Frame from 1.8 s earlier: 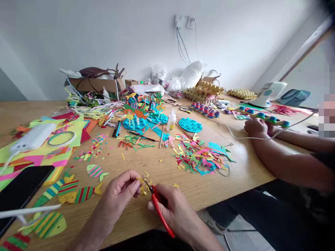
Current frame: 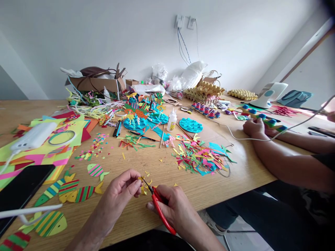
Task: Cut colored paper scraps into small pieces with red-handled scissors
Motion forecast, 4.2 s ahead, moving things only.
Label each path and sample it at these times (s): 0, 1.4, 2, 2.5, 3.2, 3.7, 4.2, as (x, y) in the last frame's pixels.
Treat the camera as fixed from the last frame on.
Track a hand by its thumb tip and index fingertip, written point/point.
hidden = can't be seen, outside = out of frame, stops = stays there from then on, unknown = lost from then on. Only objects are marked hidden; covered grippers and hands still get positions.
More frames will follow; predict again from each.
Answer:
red-handled scissors: (157, 202) (157, 203) (157, 186) (152, 181) (157, 177) (152, 200) (151, 200)
left hand: (141, 179)/(143, 184) (139, 182)/(141, 188) (139, 184)/(139, 190) (144, 187)/(143, 196) (144, 184)/(143, 194) (138, 176)/(139, 185) (140, 179)/(140, 187)
right hand: (145, 203)/(162, 208) (146, 205)/(160, 211) (148, 193)/(155, 195) (149, 184)/(153, 186) (148, 183)/(150, 181) (144, 201)/(156, 204) (140, 200)/(156, 204)

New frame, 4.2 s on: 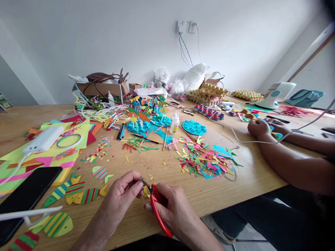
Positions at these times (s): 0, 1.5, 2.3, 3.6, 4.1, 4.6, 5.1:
red-handled scissors: (155, 204) (173, 195) (163, 185) (161, 197) (158, 204) stops
left hand: (143, 181)/(143, 190) (94, 154)/(96, 149) (139, 175)/(137, 180) (143, 180)/(142, 192) (142, 182)/(139, 194) stops
right hand: (144, 203)/(159, 207) (167, 192)/(175, 197) (150, 190)/(153, 187) (151, 196)/(160, 203) (147, 205)/(163, 210) (146, 205)/(165, 210) (147, 207)/(167, 211)

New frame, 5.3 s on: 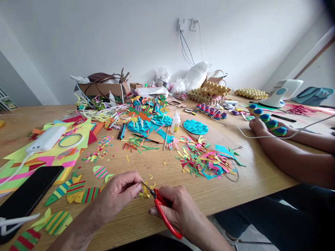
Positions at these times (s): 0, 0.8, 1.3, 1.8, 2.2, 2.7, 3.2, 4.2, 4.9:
red-handled scissors: (159, 205) (160, 206) (160, 206) (163, 202) (159, 182) (156, 178) (152, 181) (153, 203) (153, 201)
left hand: (142, 184)/(138, 196) (142, 187)/(137, 198) (140, 188)/(133, 199) (139, 187)/(133, 196) (142, 188)/(139, 197) (141, 186)/(141, 193) (143, 187)/(145, 195) (140, 178)/(140, 189) (140, 181)/(140, 192)
right hand: (146, 209)/(167, 213) (148, 213)/(166, 211) (148, 211)/(167, 211) (151, 207)/(168, 207) (148, 190)/(150, 188) (147, 186)/(149, 184) (148, 184)/(151, 187) (142, 201)/(157, 205) (142, 199)/(160, 204)

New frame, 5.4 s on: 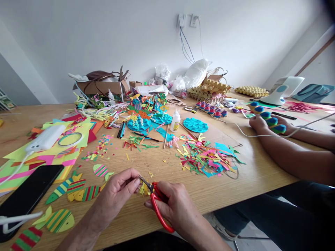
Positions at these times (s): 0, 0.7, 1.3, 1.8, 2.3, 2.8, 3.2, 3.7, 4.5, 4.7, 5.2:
red-handled scissors: (155, 199) (165, 193) (167, 189) (165, 191) (184, 183) (177, 185) (177, 179) (172, 176) (183, 183) (187, 210) (186, 209)
yellow paper strip: hidden (157, 189) (157, 189) (157, 189) (157, 189) (157, 189) (157, 189) (158, 185) (161, 179) (164, 176) (174, 180)
left hand: (139, 179)/(141, 188) (101, 153)/(100, 159) (96, 151)/(96, 157) (134, 179)/(157, 177) (145, 182)/(147, 191) (149, 176)/(153, 182) (157, 186)/(161, 181) (157, 180)/(156, 189) (161, 180)/(160, 190) (165, 176)/(164, 186) (178, 181)/(179, 191)
right hand: (145, 200)/(162, 205) (161, 192)/(167, 194) (167, 185)/(169, 186) (167, 187)/(169, 188) (185, 182)/(184, 185) (179, 184)/(179, 188) (172, 185)/(174, 183) (160, 184)/(164, 179) (174, 185)/(179, 188) (181, 208)/(190, 217) (177, 201)/(186, 214)

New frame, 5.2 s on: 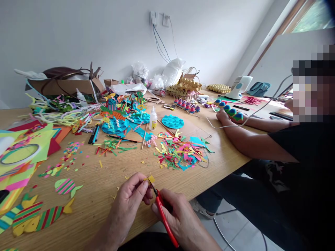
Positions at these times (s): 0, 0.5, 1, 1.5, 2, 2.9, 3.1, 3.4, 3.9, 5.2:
red-handled scissors: (160, 208) (166, 207) (158, 182) (145, 176) (141, 200) (140, 201) (140, 201) (139, 201) (137, 203) (134, 178)
yellow paper strip: (150, 180) (152, 181) (145, 187) (135, 181) (127, 178) (127, 180) (126, 179) (124, 179) (124, 181) (124, 185)
left hand: (151, 182)/(152, 191) (155, 182)/(156, 191) (145, 191)/(144, 200) (134, 183)/(133, 195) (125, 179)/(126, 188) (124, 182)/(124, 190) (122, 181)/(123, 189) (121, 181)/(121, 187) (121, 184)/(122, 191) (123, 187)/(124, 193)
right hand: (152, 202)/(161, 212) (157, 202)/(165, 216) (153, 187)/(156, 189) (133, 180)/(139, 181) (131, 199)/(144, 202) (128, 201)/(147, 203) (129, 202)/(148, 204) (128, 202)/(146, 204) (125, 205)/(142, 207) (126, 184)/(127, 183)

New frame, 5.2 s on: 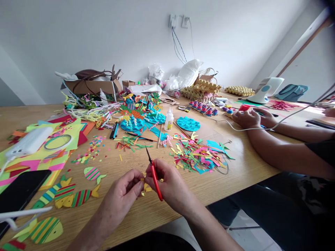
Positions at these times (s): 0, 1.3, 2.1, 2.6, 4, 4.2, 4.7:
red-handled scissors: (154, 174) (153, 198) (156, 198) (155, 198) (154, 201) stops
left hand: (145, 181)/(146, 186) (141, 178)/(144, 183) (139, 176)/(140, 181) (139, 178)/(141, 185) (138, 181)/(140, 189) (138, 181)/(140, 190) (137, 180)/(138, 186)
right hand: (147, 179)/(148, 177) (141, 197)/(158, 200) (143, 199)/(163, 202) (143, 199)/(160, 204) (142, 204)/(159, 205) (143, 203)/(160, 206) (143, 201)/(163, 204)

